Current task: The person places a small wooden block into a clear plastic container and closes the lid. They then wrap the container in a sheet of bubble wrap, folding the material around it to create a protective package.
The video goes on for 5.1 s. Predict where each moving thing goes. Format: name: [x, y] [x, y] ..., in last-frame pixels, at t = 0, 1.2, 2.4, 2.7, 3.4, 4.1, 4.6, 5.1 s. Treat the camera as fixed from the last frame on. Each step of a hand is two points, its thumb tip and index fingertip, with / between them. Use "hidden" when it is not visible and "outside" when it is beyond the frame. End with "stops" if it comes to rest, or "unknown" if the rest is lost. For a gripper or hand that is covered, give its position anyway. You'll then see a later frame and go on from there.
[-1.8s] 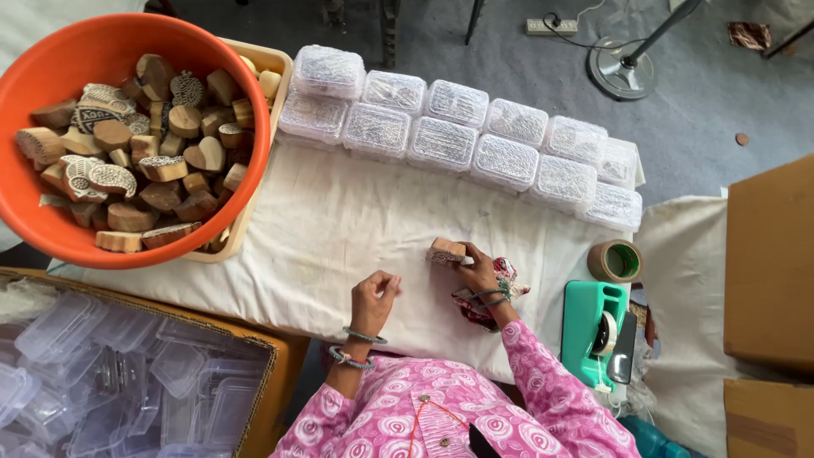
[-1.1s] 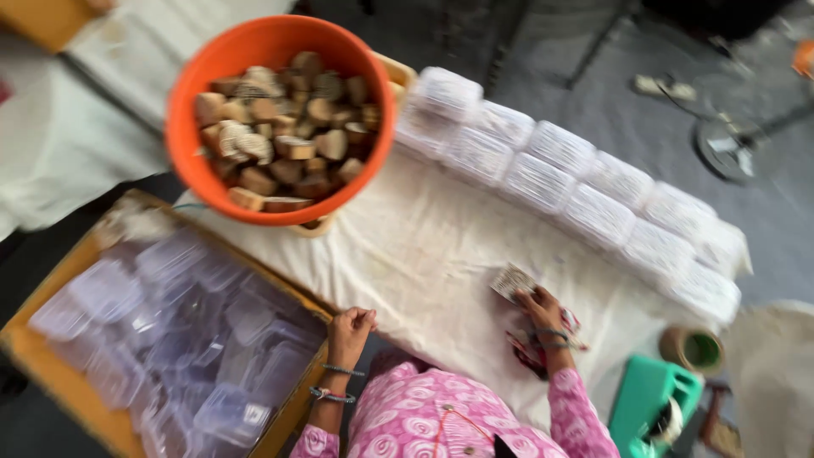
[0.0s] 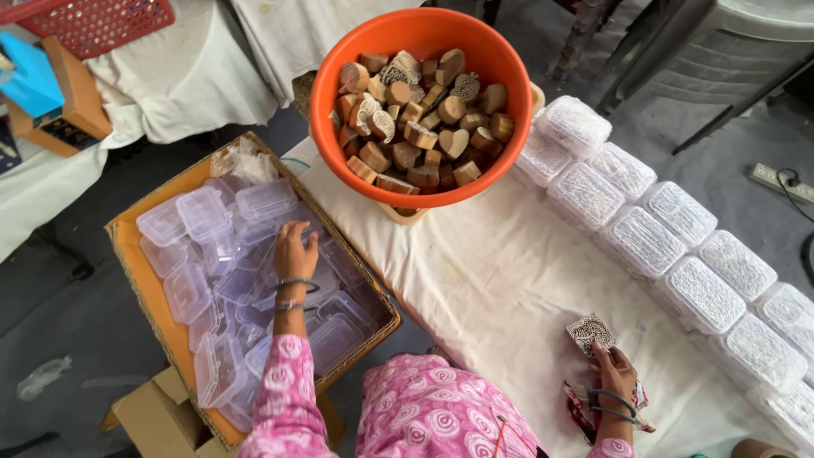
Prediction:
carved wooden printing block: [590, 335] [589, 342] [620, 354] [662, 393] [670, 397] stops
clear plastic container with hinged lid: hidden [310, 251] [549, 310] [554, 312] [555, 317] [570, 322] [560, 319] [575, 322]
red patterned cloth: [595, 408] [598, 412] [621, 367] [668, 416] [554, 298] [565, 307] [580, 302] [616, 350]
left hand: [314, 232]/[306, 222] [307, 257]/[280, 244] [523, 322]/[544, 267] [532, 327]/[546, 270] [529, 325]/[543, 282] [542, 328]/[554, 287] [540, 332]/[554, 287] [576, 351]/[579, 294]
right hand: [595, 343]/[596, 343] [606, 376]/[635, 371] [600, 376]/[632, 348] [644, 413]/[697, 396] [529, 321]/[546, 298] [542, 333]/[555, 313] [551, 323]/[570, 298] [608, 336]/[617, 339]

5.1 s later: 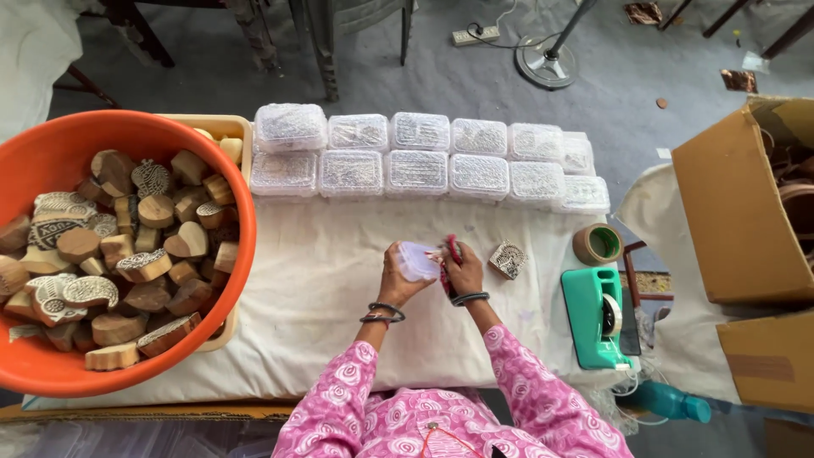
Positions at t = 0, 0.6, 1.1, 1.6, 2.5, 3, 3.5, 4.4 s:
clear plastic container with hinged lid: [418, 262] [433, 249] [461, 254] [470, 268] [448, 257] [437, 250] [453, 271] [448, 265]
red patterned cloth: [452, 263] [486, 266] [481, 275] [451, 285] [437, 281] [435, 280] [455, 273] [463, 264]
left hand: [436, 283]/[402, 241] [436, 249]/[394, 224] [466, 284]/[429, 232] [432, 259]/[430, 248] [422, 253]/[430, 257] [409, 252]/[418, 243] [441, 273]/[438, 264] [430, 274]/[429, 261]
right hand: [445, 250]/[452, 245] [492, 249]/[494, 244] [476, 254]/[478, 248] [447, 300]/[439, 274] [430, 308]/[424, 278] [432, 303]/[426, 277] [448, 273]/[453, 248] [465, 278]/[458, 260]

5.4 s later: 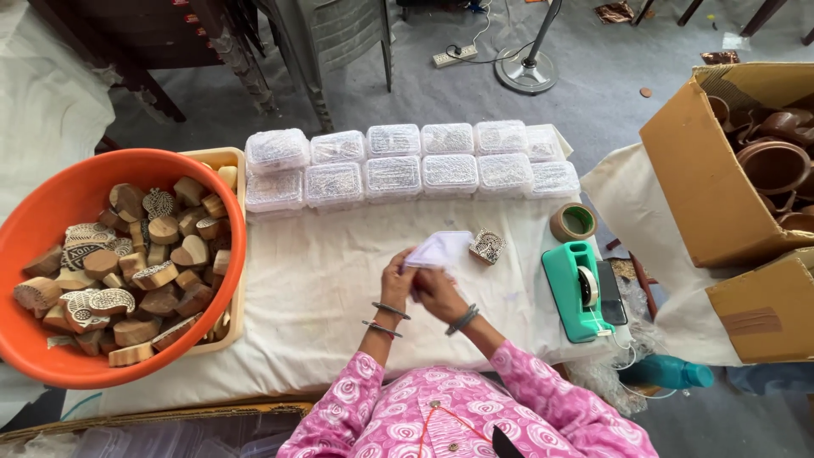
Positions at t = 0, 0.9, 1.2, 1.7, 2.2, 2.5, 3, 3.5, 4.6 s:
clear plastic container with hinged lid: [435, 262] [429, 255] [415, 250] [385, 256] [397, 253] [415, 250] [424, 248] [415, 232] [403, 244]
red patterned cloth: [418, 290] [432, 315] [421, 307] [414, 278] [439, 247] [444, 233] [434, 254] [432, 309] [416, 243]
left hand: [417, 262]/[415, 249] [409, 259]/[409, 246] [396, 250]/[393, 242] [376, 270]/[384, 266] [384, 264]/[394, 260] [399, 256]/[405, 251] [407, 250]/[394, 233] [394, 244]/[389, 234] [407, 265]/[413, 257]
right hand: [415, 292]/[412, 287] [413, 281]/[403, 275] [415, 292]/[406, 286] [419, 299]/[416, 266] [440, 267]/[444, 239] [457, 227]/[445, 224] [448, 228]/[432, 226] [436, 261]/[420, 263] [420, 261]/[420, 243]

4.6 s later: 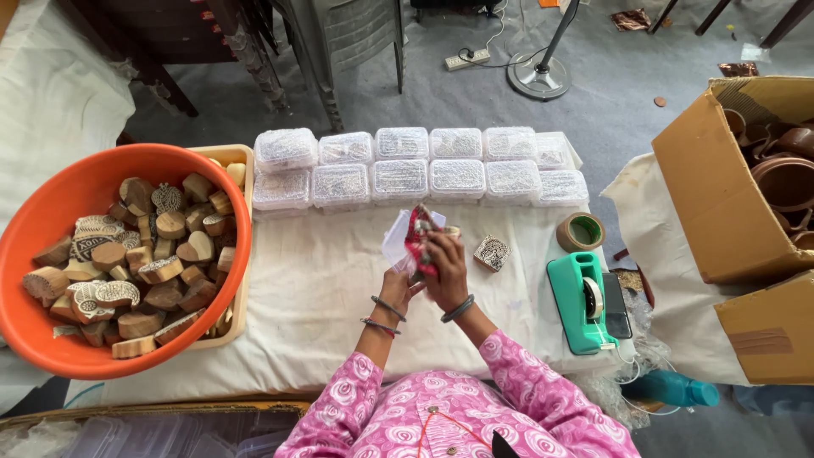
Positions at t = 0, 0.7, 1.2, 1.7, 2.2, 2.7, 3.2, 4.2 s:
clear plastic container with hinged lid: [408, 243] [418, 249] [423, 279] [420, 287] [434, 286] [431, 282] [428, 275] [430, 261]
red patterned cloth: [421, 243] [443, 301] [425, 247] [466, 280] [459, 283] [450, 281] [444, 293] [423, 270]
left hand: [411, 264]/[417, 256] [402, 260]/[403, 247] [413, 264]/[406, 251] [394, 270]/[395, 263] [420, 290]/[424, 275] [420, 288]/[423, 275] [407, 276]/[408, 265] [407, 254]/[407, 254]
right hand: [424, 261]/[426, 243] [461, 247]/[446, 246] [427, 260]/[423, 249] [463, 254]/[466, 260] [452, 253]/[461, 256] [452, 258]/[449, 237] [449, 274]/[440, 268] [422, 287]/[416, 270]

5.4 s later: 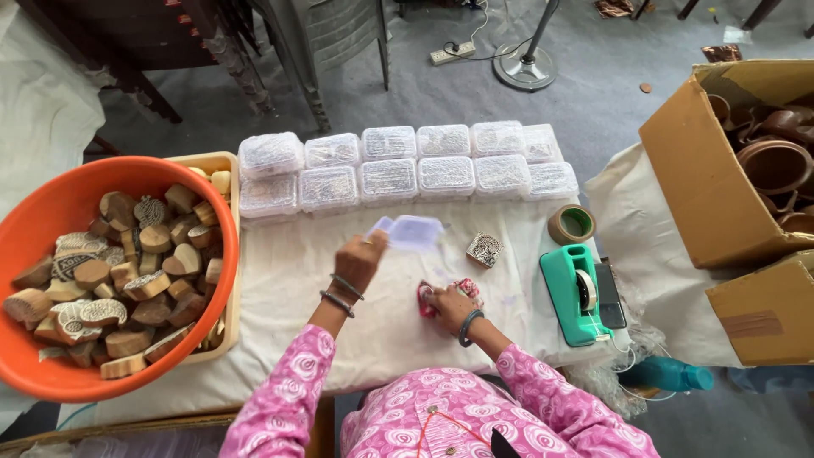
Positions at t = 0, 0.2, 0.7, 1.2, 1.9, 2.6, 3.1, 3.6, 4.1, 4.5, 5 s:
carved wooden printing block: [483, 249] [483, 249] [483, 249] [475, 247] [417, 255] stops
clear plastic container with hinged lid: [407, 234] [391, 239] [421, 242] [414, 242] stops
red patterned cloth: [443, 299] [442, 317] [442, 317] [442, 317] [442, 317] [442, 317] [463, 295] [504, 274] stops
left hand: [377, 244]/[380, 237] [366, 233]/[369, 238] [395, 262]/[379, 249] [407, 289]/[391, 264] [410, 292]/[392, 263] [409, 291]/[391, 261] [408, 290]/[390, 260] [411, 290]/[393, 262] [411, 297]/[399, 266] [410, 298]/[396, 264] [408, 293]/[382, 262]
right hand: [438, 314]/[429, 307] [436, 280]/[441, 266] [449, 260]/[453, 255] [473, 258]/[491, 226] [422, 275]/[413, 237] [430, 257]/[433, 238] [476, 308]/[472, 282] [438, 273]/[440, 257] [418, 272]/[423, 244] [420, 270]/[424, 244] [431, 209]/[440, 194]

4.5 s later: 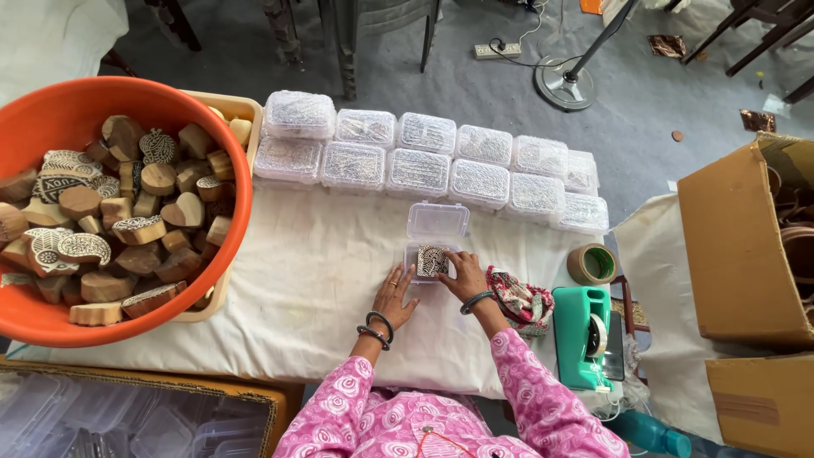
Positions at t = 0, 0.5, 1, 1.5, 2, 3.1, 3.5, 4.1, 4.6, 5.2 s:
clear plastic container with hinged lid: [435, 243] [437, 251] [437, 264] stops
right hand: [436, 276]/[446, 250] [463, 218]/[473, 204] [452, 286]/[453, 278] [453, 290]/[452, 277] [455, 291]/[451, 274] [479, 349]/[482, 333] [572, 437]/[576, 436] [545, 424]/[558, 410] [620, 366]/[634, 359] [589, 361]/[603, 355]

